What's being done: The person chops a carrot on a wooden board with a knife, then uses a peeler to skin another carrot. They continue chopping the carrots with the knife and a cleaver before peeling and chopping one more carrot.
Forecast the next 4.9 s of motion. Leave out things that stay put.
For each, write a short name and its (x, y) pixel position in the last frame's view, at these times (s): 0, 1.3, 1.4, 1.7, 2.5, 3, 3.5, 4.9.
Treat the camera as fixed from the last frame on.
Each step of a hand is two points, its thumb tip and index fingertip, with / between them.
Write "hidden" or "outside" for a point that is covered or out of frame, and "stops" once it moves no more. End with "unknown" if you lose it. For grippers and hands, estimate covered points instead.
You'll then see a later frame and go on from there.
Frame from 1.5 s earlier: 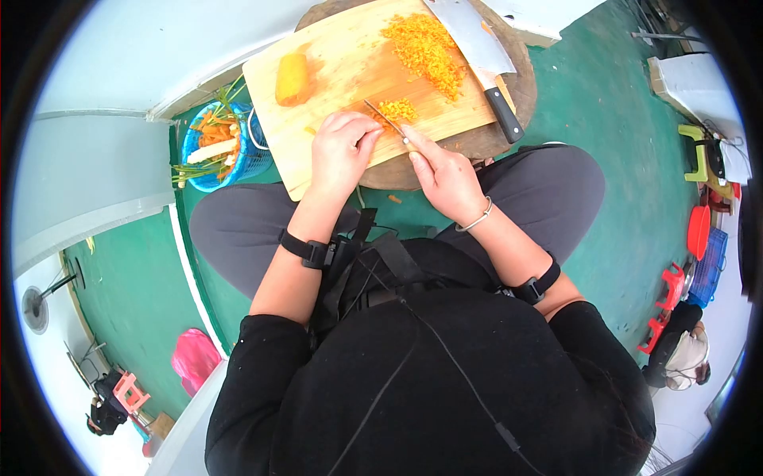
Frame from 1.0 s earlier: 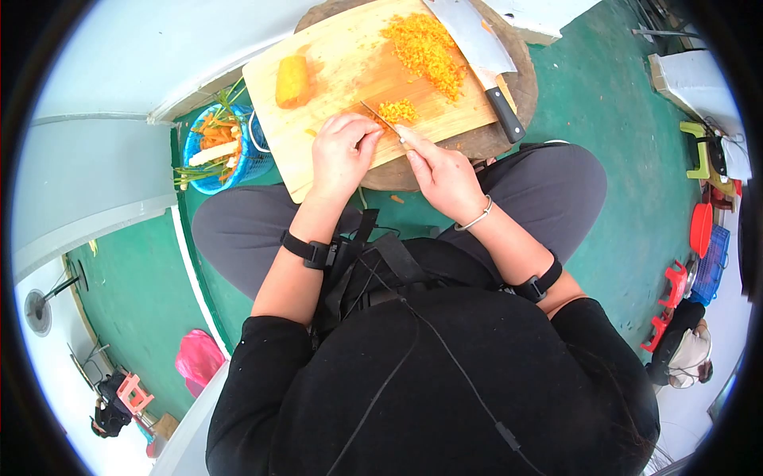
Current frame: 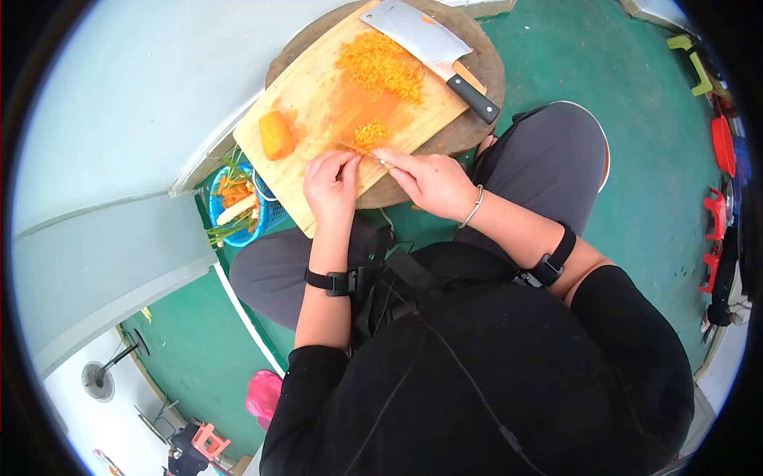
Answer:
left hand: (354, 157)/(348, 154) (350, 161)/(346, 157) (349, 161)/(345, 158) (349, 163)/(346, 158) (344, 170)/(341, 165) (349, 164)/(343, 162) stops

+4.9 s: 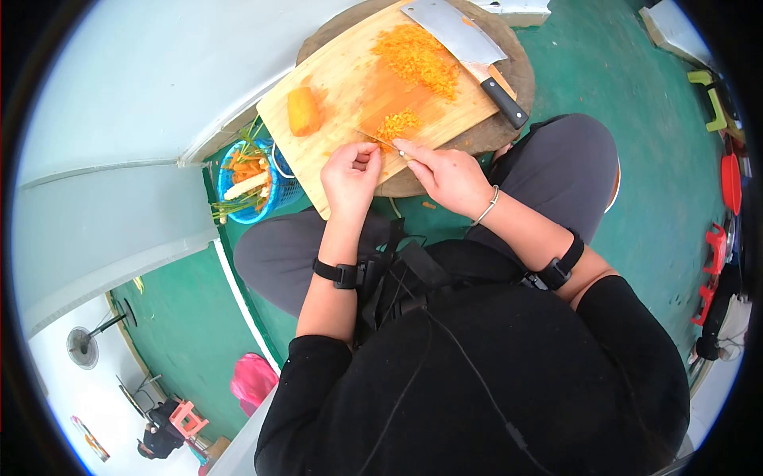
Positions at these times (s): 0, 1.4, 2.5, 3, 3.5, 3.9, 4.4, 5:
wooden-handled peeler knife: (391, 146) (390, 146) (389, 148) (389, 148) (389, 150) (395, 136) (403, 133) (401, 144)
left hand: (376, 151)/(372, 148) (378, 153)/(375, 151) (379, 157)/(376, 154) (378, 156)/(375, 153) (342, 154)/(338, 146) (337, 158)/(334, 152) (359, 145)/(357, 137) (372, 156)/(368, 154)
right hand: (411, 166)/(397, 146) (413, 164)/(396, 141) (412, 166)/(396, 142) (410, 167)/(395, 142) (410, 169)/(394, 144) (415, 160)/(402, 135) (423, 150)/(413, 128) (422, 161)/(406, 139)

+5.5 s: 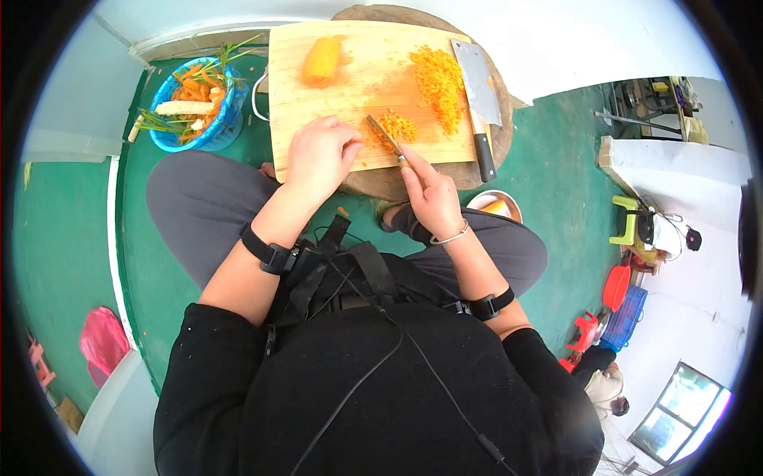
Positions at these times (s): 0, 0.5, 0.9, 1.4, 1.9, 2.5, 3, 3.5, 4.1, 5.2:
wooden-handled peeler knife: (393, 146) (388, 147) (387, 149) (403, 136) (413, 135) (396, 143) (407, 137) (420, 133) (427, 132) (417, 130)
right hand: (404, 171)/(401, 147) (397, 170)/(395, 145) (397, 173)/(395, 147) (412, 162)/(412, 137) (419, 158)/(420, 135) (405, 167)/(404, 141) (415, 161)/(415, 138) (426, 158)/(428, 137) (430, 156)/(431, 134) (425, 153)/(426, 131)

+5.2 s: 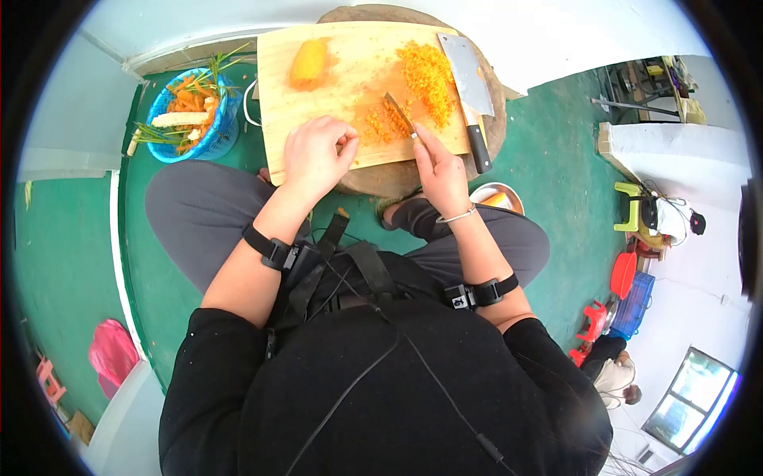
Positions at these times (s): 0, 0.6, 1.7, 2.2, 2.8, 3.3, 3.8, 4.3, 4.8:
wooden-handled peeler knife: (408, 125) (408, 126) (406, 126) (402, 125) (387, 137) (387, 137) (381, 142) (421, 123) (416, 121)
right hand: (417, 147)/(417, 125) (414, 150)/(415, 131) (413, 149)/(415, 129) (410, 149)/(411, 128) (397, 161)/(395, 138) (396, 161)/(393, 137) (392, 166)/(390, 141) (427, 146)/(429, 126) (422, 143)/(422, 122)

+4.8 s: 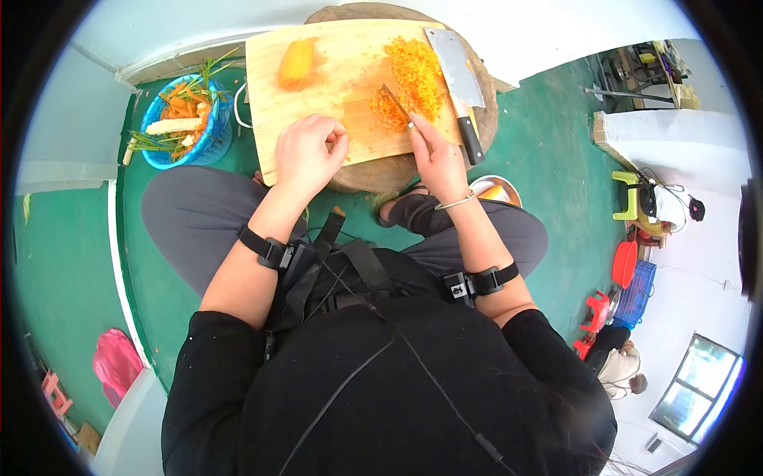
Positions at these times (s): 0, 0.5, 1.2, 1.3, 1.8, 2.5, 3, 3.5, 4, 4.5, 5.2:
wooden-handled peeler knife: (405, 115) (404, 115) (414, 113) (414, 115) (422, 114) (394, 122) (407, 117) (425, 109) (410, 115) (401, 118) (412, 91)
small batch of diced carrot: (389, 109) (389, 109) (389, 109) (389, 109) (389, 109) (389, 109) (389, 109) (406, 104) (399, 105) stops
right hand: (413, 136)/(412, 116) (412, 138)/(412, 119) (419, 134)/(421, 114) (420, 135)/(421, 117) (427, 135)/(429, 117) (405, 143)/(402, 121) (415, 138)/(414, 119) (430, 130)/(430, 112) (417, 136)/(414, 115) (408, 139)/(406, 120) (431, 119)/(431, 98)

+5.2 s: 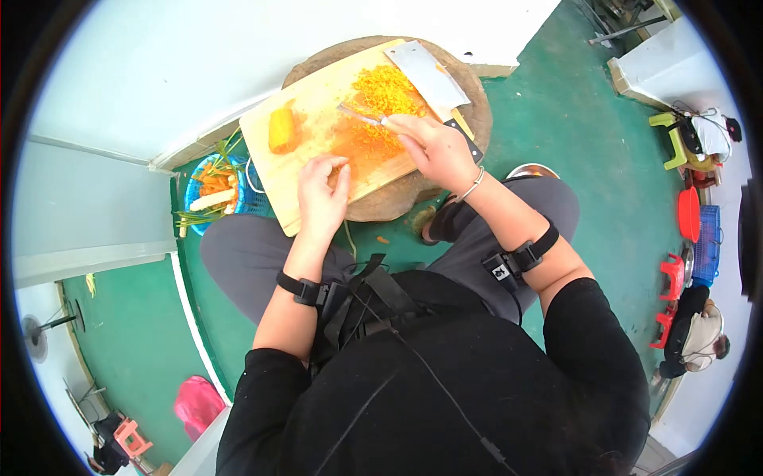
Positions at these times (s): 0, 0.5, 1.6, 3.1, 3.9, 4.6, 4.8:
wooden-handled peeler knife: (374, 120) (380, 129) (368, 112) (410, 111) (406, 116) (406, 127) (410, 124)
left hand: (344, 170)/(342, 162) (349, 167)/(349, 161) (348, 163)/(347, 157) (386, 134)/(357, 100) (405, 139)/(398, 106) (384, 138)/(365, 101) (369, 135)/(351, 104)
right hand: (402, 138)/(394, 119) (394, 139)/(389, 124) (387, 133)/(374, 115) (431, 139)/(420, 116) (440, 119)/(416, 120) (438, 127)/(417, 130) (442, 126)/(422, 129)

